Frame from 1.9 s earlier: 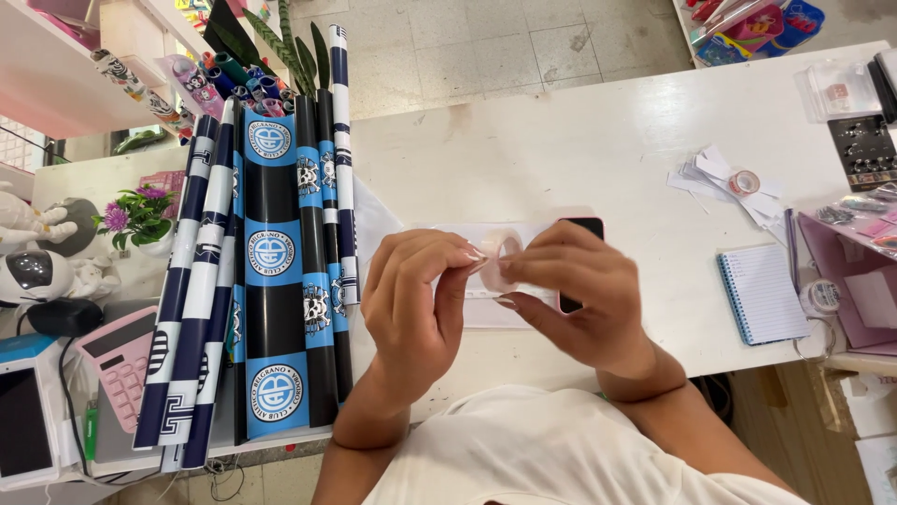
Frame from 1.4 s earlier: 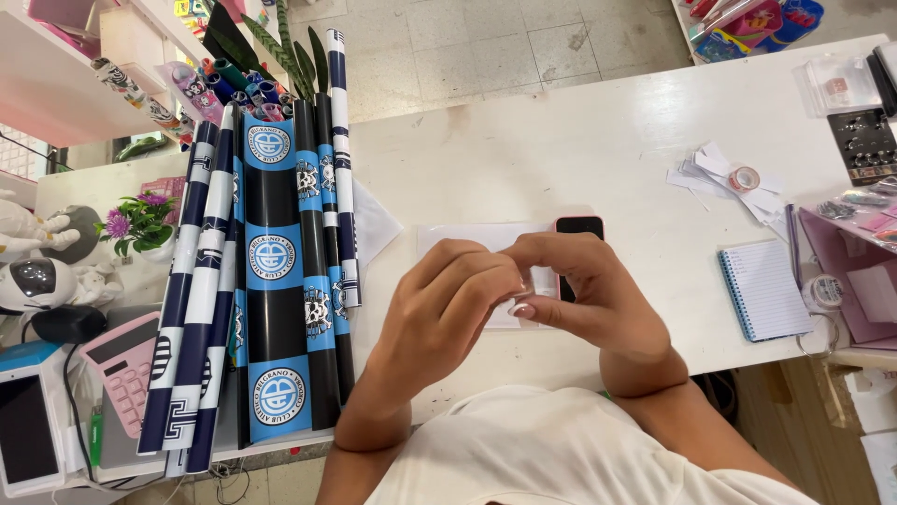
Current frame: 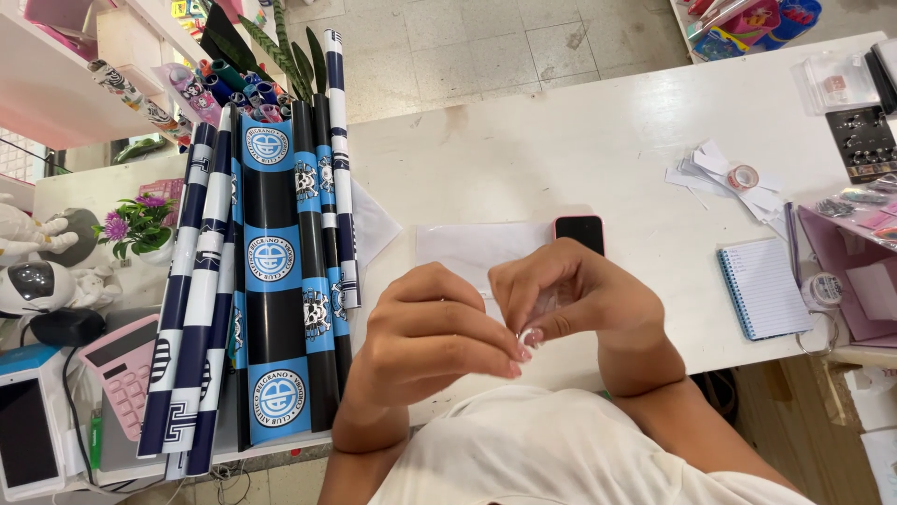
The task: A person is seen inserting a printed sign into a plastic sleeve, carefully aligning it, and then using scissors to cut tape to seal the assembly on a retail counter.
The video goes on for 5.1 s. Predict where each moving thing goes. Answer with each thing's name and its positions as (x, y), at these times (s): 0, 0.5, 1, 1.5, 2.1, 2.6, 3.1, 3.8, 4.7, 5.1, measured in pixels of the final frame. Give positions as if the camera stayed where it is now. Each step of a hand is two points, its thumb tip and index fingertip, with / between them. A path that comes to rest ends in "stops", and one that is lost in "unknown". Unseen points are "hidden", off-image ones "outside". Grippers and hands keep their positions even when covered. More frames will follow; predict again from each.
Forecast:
clear tape roll: (547, 300) (542, 294) (537, 288) (531, 282) (541, 303) (535, 327) (564, 289) (511, 297) (506, 298) (499, 295)
left hand: (512, 354)/(523, 375) (546, 296)/(526, 260) (509, 272)/(506, 269) (484, 276)/(485, 270) (484, 275)/(479, 281) (473, 275)/(468, 281) (480, 266)/(474, 275) (445, 305)/(442, 310) (442, 299)/(442, 298) (433, 291)/(433, 291)
right hand: (524, 343)/(522, 339) (521, 276)/(520, 282) (519, 270)/(525, 270) (502, 277)/(504, 225) (500, 295)/(515, 270) (504, 306)/(536, 331) (527, 278)/(575, 312) (486, 293)/(511, 308) (482, 287)/(495, 304) (476, 284)/(498, 301)

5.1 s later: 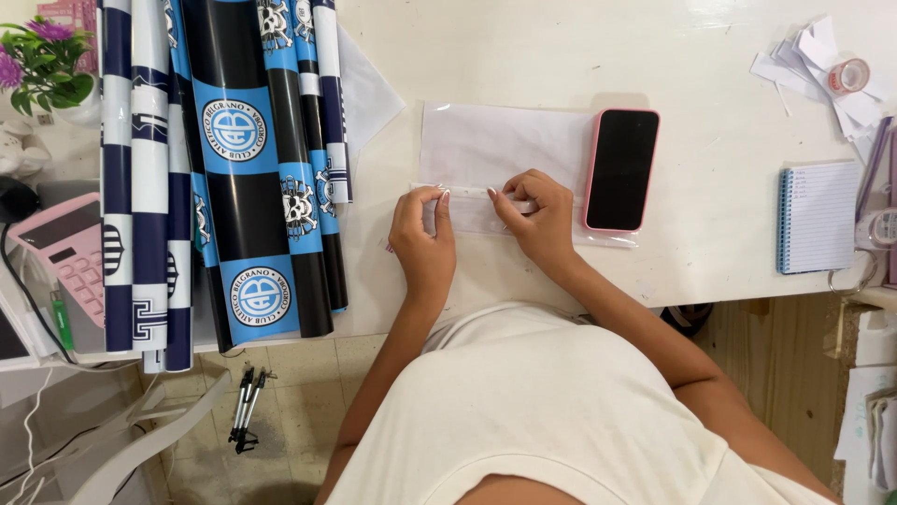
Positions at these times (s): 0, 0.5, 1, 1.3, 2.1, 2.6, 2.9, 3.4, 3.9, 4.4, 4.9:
clear tape roll: (520, 206) (508, 201) (504, 196) (511, 193) (516, 197) (507, 201) (501, 199) (498, 194) stops
left hand: (441, 195)/(441, 195) (430, 187)/(432, 191) (419, 184)/(421, 188) (426, 188)/(426, 190) (431, 182)/(432, 185) (425, 185)/(426, 189) (425, 188)/(425, 189) (421, 187)/(422, 187) (424, 187)/(426, 188) (424, 188)/(425, 188) (423, 185)/(397, 180)
right hand: (494, 190)/(517, 213) (488, 197)/(506, 209) (487, 192)/(500, 201) (493, 187)/(507, 201) (499, 188)/(511, 204) (490, 189)/(508, 207) (484, 186)/(501, 199) (480, 184)/(498, 194) stops

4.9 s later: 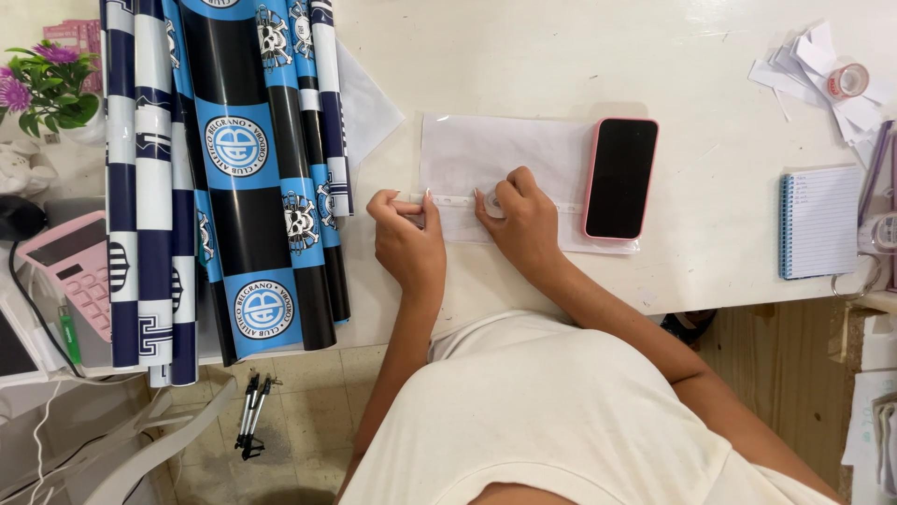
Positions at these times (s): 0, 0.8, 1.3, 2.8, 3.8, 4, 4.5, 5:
clear tape roll: (495, 205) (495, 205) (521, 209) (550, 208) (565, 210) stops
clear plastic sleeve with white paper: (514, 170) (514, 170) (514, 170) (521, 183) (528, 182) (530, 181) (523, 183) (531, 182)
left hand: (424, 200)/(397, 195) (483, 238)/(468, 199) (484, 235)/(469, 195) (516, 239)/(503, 189) (536, 241)/(531, 192) (535, 241)/(529, 190) (473, 239)/(443, 202) (532, 190)/(533, 146)
right hand: (479, 194)/(498, 202) (482, 196)/(499, 196) (501, 204)/(517, 210) (531, 204)/(551, 214) (546, 205)/(566, 220) stops

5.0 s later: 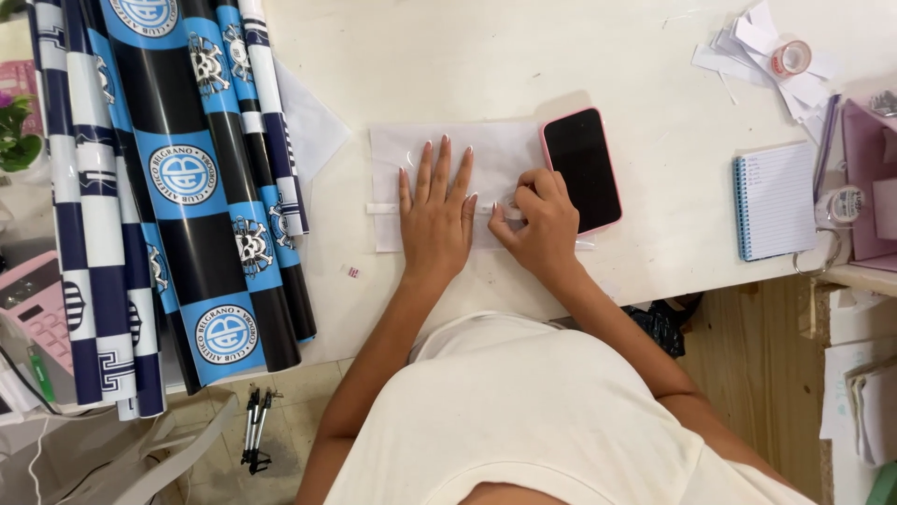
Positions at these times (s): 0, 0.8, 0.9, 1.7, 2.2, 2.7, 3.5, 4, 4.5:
clear tape roll: (512, 212) (517, 208) (516, 208) (545, 209) (542, 208) (564, 209) (587, 211) (582, 207) (563, 210)
clear plastic sleeve with white paper: (476, 185) (475, 186) (476, 185) (481, 185) (484, 186) (493, 182) (500, 184) (488, 187) (488, 187)
smartphone in pink case: (580, 170) (580, 170) (580, 170) (580, 170) (580, 170) (580, 170) (615, 162) (629, 165) (629, 165)
left hand: (475, 194)/(470, 150) (462, 183)/(425, 140) (452, 188)/(426, 146) (510, 241)/(506, 197) (526, 244)/(528, 200) (528, 242)/(533, 198) (544, 239)/(550, 198) (509, 255)/(523, 215) (437, 246)/(455, 217)
right hand: (496, 205)/(514, 213) (509, 204)/(526, 206) (509, 207)/(527, 204) (534, 207)/(556, 210) (530, 210)/(554, 209) (554, 206)/(575, 211) (575, 206)/(595, 213) (575, 203)/(592, 212) (553, 207)/(572, 211)

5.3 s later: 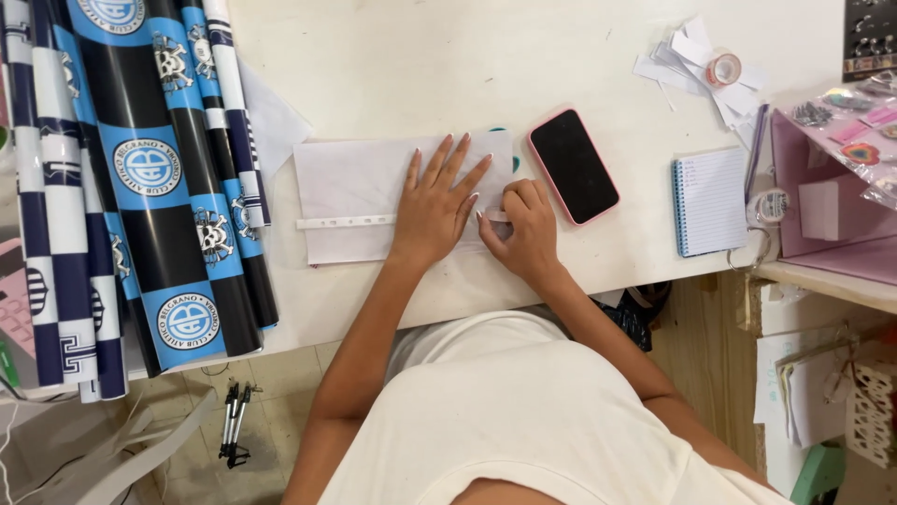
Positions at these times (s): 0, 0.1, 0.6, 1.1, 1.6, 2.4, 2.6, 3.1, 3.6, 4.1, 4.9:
clear tape roll: (498, 215) (501, 215) (501, 211) (507, 211) (521, 210) (534, 207) (531, 207) (541, 210) (536, 209) (509, 191) (478, 156)
clear plastic sleeve with white paper: (404, 199) (403, 199) (403, 199) (408, 195) (408, 195) (408, 195) (408, 195) (408, 195) (408, 195) (393, 186) (376, 172)
left hand: (477, 193)/(493, 158) (477, 191)/(493, 158) (478, 192)/(492, 157) (494, 243)/(493, 202) (491, 239)/(495, 199) (506, 247)/(509, 204) (509, 243)/(511, 203) (519, 241)/(525, 200) (519, 243)/(527, 204) (512, 215)/(491, 178) (477, 162)/(464, 152)
right hand: (482, 213)/(506, 219) (488, 212)/(508, 219) (496, 210)/(509, 210) (499, 216)/(514, 208) (514, 204)/(530, 208) (528, 206)/(544, 206) (527, 207)/(540, 208) (532, 213)/(550, 208) (551, 204)/(539, 195) (520, 206)/(515, 178) (512, 178)/(520, 168)

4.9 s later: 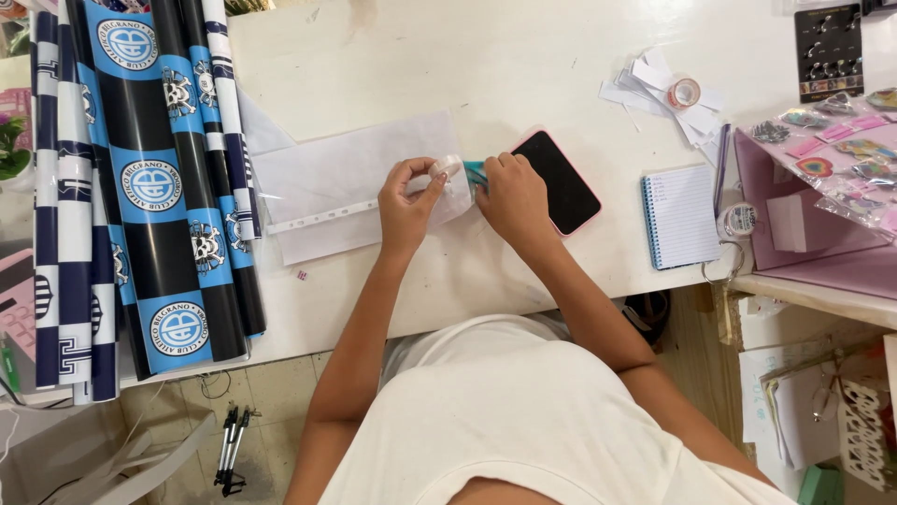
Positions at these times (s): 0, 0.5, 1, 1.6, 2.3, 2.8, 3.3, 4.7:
clear tape roll: (447, 168) (432, 140) (438, 137) (446, 140) (461, 136) (460, 131) (447, 125) (474, 117)
teal-handled scissors: (474, 171) (487, 142) (486, 155) (470, 145) (490, 146) (484, 145) (491, 141) (489, 162)
left hand: (446, 174)/(435, 165) (430, 152)/(425, 151) (434, 149)/(430, 145) (445, 147)/(438, 146) (459, 148)/(452, 139) (456, 140)/(445, 131) (441, 127)/(442, 127) (469, 115)/(456, 113)
right hand: (484, 190)/(491, 180) (488, 177)/(490, 171) (467, 184)/(464, 177) (459, 168)/(484, 161) (475, 153)/(484, 156) (466, 159)/(474, 165) (480, 152)/(480, 159) (512, 154)/(490, 181)

